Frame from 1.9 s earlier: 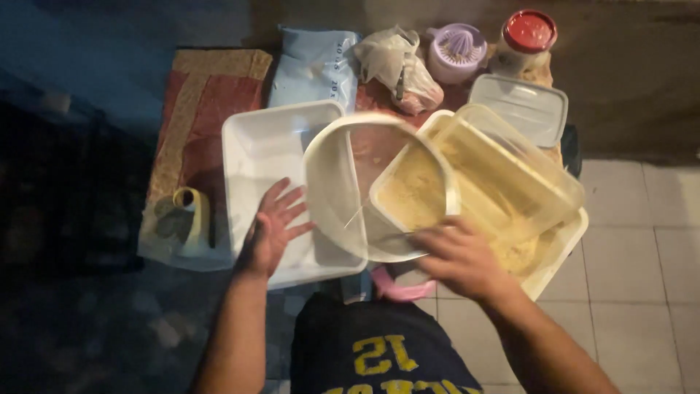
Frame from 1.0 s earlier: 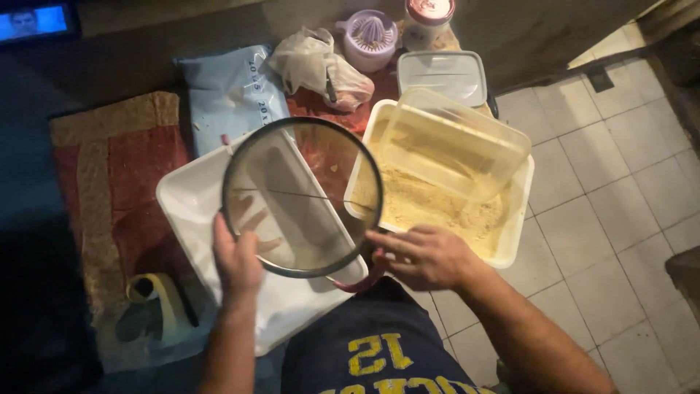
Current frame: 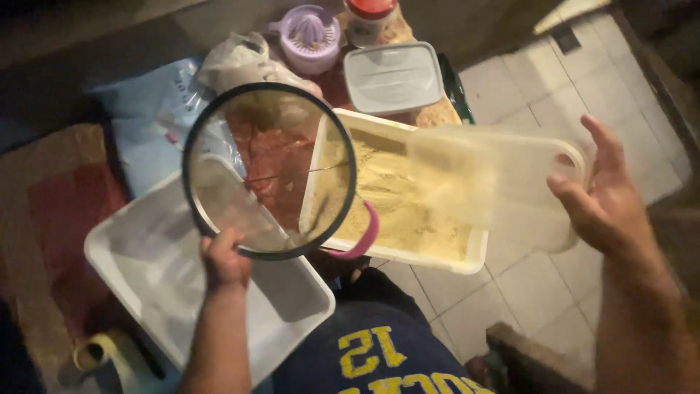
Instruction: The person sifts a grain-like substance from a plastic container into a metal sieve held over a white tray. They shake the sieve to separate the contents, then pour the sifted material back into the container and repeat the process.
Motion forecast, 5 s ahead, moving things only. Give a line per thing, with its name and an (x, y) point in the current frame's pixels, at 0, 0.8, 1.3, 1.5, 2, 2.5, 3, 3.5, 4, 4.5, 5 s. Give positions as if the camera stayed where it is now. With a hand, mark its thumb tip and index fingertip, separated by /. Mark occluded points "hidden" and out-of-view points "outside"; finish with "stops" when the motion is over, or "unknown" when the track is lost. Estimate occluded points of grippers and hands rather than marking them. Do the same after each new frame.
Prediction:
metal sieve with pink handle: (269, 171) (295, 124) (297, 118) (272, 109) (314, 128) (308, 141) (186, 191) (226, 252) (205, 257) (156, 290) (194, 274)
clear rectangular plastic container: (498, 188) (473, 189) (469, 183) (459, 179) (444, 157) (407, 193) (434, 194) (421, 185) (257, 262) (178, 298) (178, 317)
left hand: (241, 234)/(231, 216) (271, 182)/(285, 152) (285, 197)/(274, 142) (272, 196)/(258, 143) (285, 212)/(270, 148) (269, 194)/(278, 174) (186, 267)/(160, 244) (189, 313)/(197, 269) (183, 302)/(158, 272) (139, 333)/(117, 289) (176, 313)/(156, 285)
right hand: (552, 180)/(580, 116) (457, 173)/(501, 130) (462, 164)/(492, 127) (461, 160)/(488, 124) (455, 133)/(466, 113) (451, 175)/(445, 148) (508, 204)/(492, 167) (494, 206)/(477, 165) (262, 313)/(278, 215) (216, 381)/(126, 363) outside

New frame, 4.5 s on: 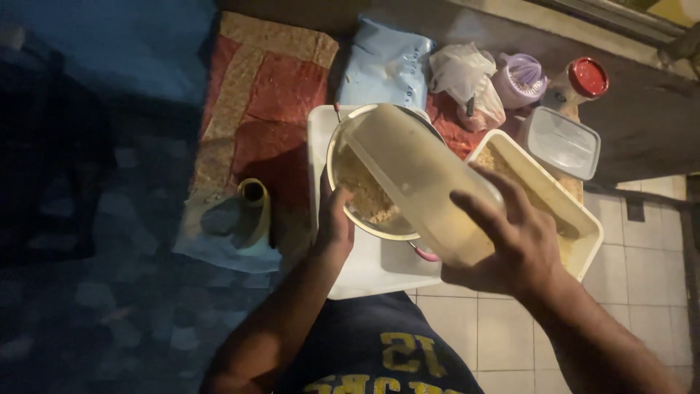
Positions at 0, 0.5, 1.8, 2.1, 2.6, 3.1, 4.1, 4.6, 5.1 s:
metal sieve with pink handle: (377, 175) (378, 185) (385, 213) (390, 213) (385, 210) (386, 206) (389, 198) stops
clear rectangular plastic container: (424, 186) (453, 195) (544, 238) stops
left hand: (351, 197)/(342, 157) (348, 205)/(341, 176) (327, 220)/(333, 206) (340, 182)/(347, 169) (347, 154)/(334, 167) (343, 167)/(331, 183) (338, 160)/(329, 174) stops
right hand: (440, 257)/(461, 194) (476, 290)/(506, 256) (423, 251)/(418, 246) (417, 255)/(419, 240) (418, 243)/(424, 232) (419, 236)/(426, 227) (425, 226)/(432, 220) (424, 230)/(431, 225) (422, 232)/(428, 228)

